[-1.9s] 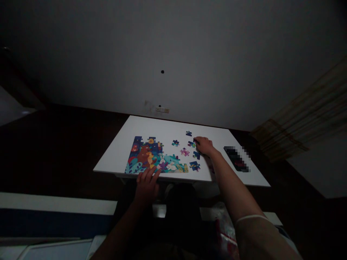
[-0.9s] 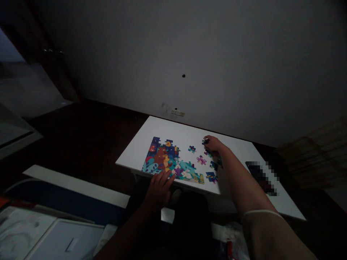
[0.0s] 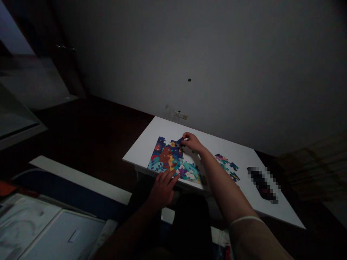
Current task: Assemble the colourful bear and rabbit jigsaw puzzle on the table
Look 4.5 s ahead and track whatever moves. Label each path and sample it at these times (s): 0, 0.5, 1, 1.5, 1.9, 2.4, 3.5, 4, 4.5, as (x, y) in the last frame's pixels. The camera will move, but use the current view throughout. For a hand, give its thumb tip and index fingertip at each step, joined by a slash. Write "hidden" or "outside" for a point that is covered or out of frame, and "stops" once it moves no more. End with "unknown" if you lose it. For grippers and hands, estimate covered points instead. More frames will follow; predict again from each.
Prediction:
dark blue edge puzzle piece: (181, 141) (168, 139) (168, 139) (167, 141) (167, 141) hidden (166, 139) stops
right hand: (181, 142)/(182, 139) (167, 138)/(170, 138) (168, 140)/(168, 139) (168, 141)/(168, 140) (168, 142)/(167, 143) (164, 148)/(164, 141) (197, 154)/(195, 148) (193, 155)/(194, 151) (195, 157)/(195, 154)

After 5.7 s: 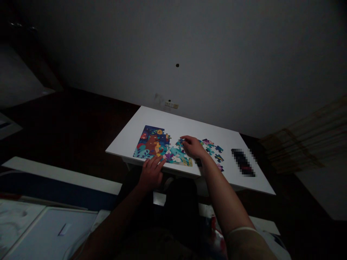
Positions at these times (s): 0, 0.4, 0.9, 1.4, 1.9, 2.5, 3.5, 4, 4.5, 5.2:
blue and teal puzzle piece: (180, 143) (186, 149) (186, 151) (182, 145) (179, 143) (191, 149) (209, 154) hidden hidden hidden
green and purple puzzle piece: (199, 143) (199, 143) (199, 143) (199, 143) (199, 143) (199, 143) (199, 143) (196, 147) (193, 152) (186, 152)
right hand: (183, 142)/(179, 139) (187, 150)/(183, 151) (188, 151)/(184, 152) (184, 145)/(180, 143) (182, 141)/(177, 140) (195, 148)/(193, 147) (210, 153)/(206, 148) unknown

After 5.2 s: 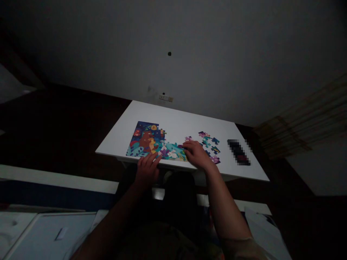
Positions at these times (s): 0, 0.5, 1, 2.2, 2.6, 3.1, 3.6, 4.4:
dark blue corner puzzle piece: (199, 146) (199, 146) (199, 146) (199, 146) (199, 146) (200, 144) (185, 138) (185, 135)
left hand: (155, 167)/(160, 158) (160, 169)/(161, 156) (210, 173)/(211, 172) (183, 166)/(183, 167) (159, 152)/(162, 147) stops
right hand: (186, 150)/(179, 147) (173, 156)/(169, 150) (149, 157)/(148, 156) (183, 154)/(178, 152) (198, 146)/(199, 142) (197, 148)/(198, 144) (185, 136)/(185, 134) (185, 134)/(185, 134)

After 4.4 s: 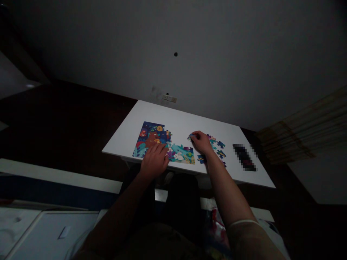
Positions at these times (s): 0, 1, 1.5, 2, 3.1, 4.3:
right hand: (191, 136)/(191, 136) (188, 133)/(187, 132) (188, 130)/(188, 130) (206, 137)/(208, 136) (211, 135)/(209, 133) (201, 146)/(201, 141)

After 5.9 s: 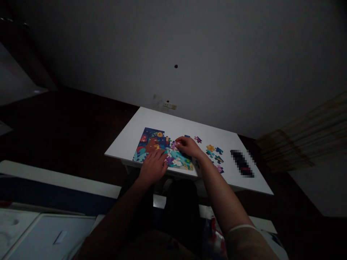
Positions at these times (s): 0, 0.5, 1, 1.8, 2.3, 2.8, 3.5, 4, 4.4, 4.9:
pink puzzle piece: (175, 145) (180, 145) (187, 147) (200, 152) stops
right hand: (176, 146)/(174, 143) (181, 143)/(179, 142) (189, 144)/(186, 143) (211, 149)/(212, 145) (209, 142)/(209, 140) (210, 154)/(208, 151) (215, 156)/(211, 154) (215, 155)/(211, 155) unknown

